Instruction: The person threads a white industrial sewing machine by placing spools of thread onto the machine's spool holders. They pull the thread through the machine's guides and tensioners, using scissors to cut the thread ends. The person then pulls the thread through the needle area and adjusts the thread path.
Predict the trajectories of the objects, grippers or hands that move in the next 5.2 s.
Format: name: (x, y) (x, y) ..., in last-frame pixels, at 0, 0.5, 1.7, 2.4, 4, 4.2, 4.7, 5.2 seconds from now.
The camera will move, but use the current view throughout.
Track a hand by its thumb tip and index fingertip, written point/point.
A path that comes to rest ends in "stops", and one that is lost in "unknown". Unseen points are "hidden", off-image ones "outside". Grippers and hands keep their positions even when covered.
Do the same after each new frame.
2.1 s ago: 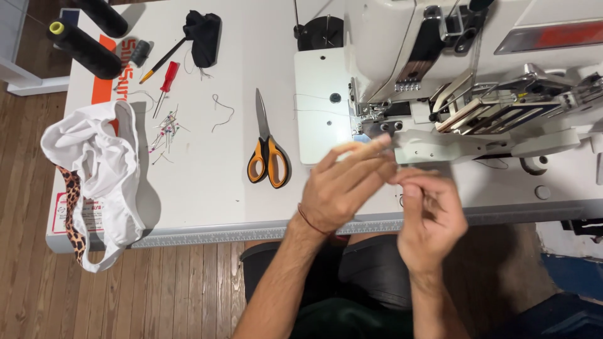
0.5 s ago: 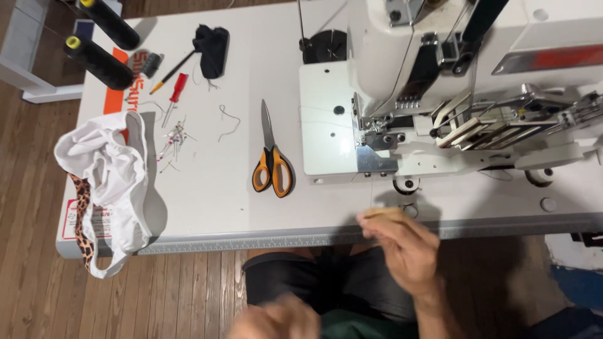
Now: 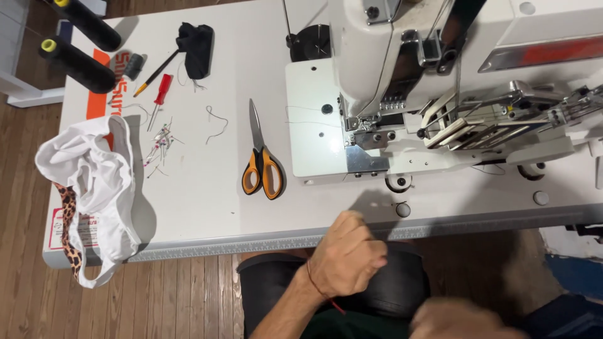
thin white sewing machine thread: (361, 193) (363, 181) (355, 202) (337, 186) (362, 158) stops
left hand: (381, 257)/(379, 257) (271, 331)/outside (282, 207)/(295, 223) (320, 220)/(320, 247) outside (230, 35)/(227, 13) outside outside
right hand: (435, 336)/outside (365, 234)/(364, 235) (374, 263)/(358, 272) (408, 239)/(399, 243) (352, 212)/(328, 199) (343, 213)/(333, 194) (341, 215)/(334, 199) (357, 197)/(378, 180)

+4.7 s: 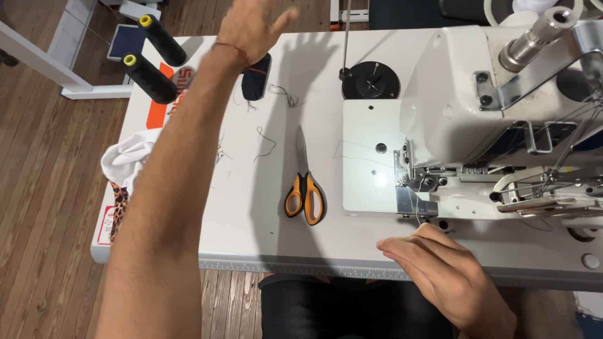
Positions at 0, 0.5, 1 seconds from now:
left hand: (293, 8)/(266, 18) (326, 12)/(317, 26) (395, 255)/(409, 241)
right hand: (388, 260)/(384, 243) (406, 244)/(433, 233) (414, 259)/(446, 246)

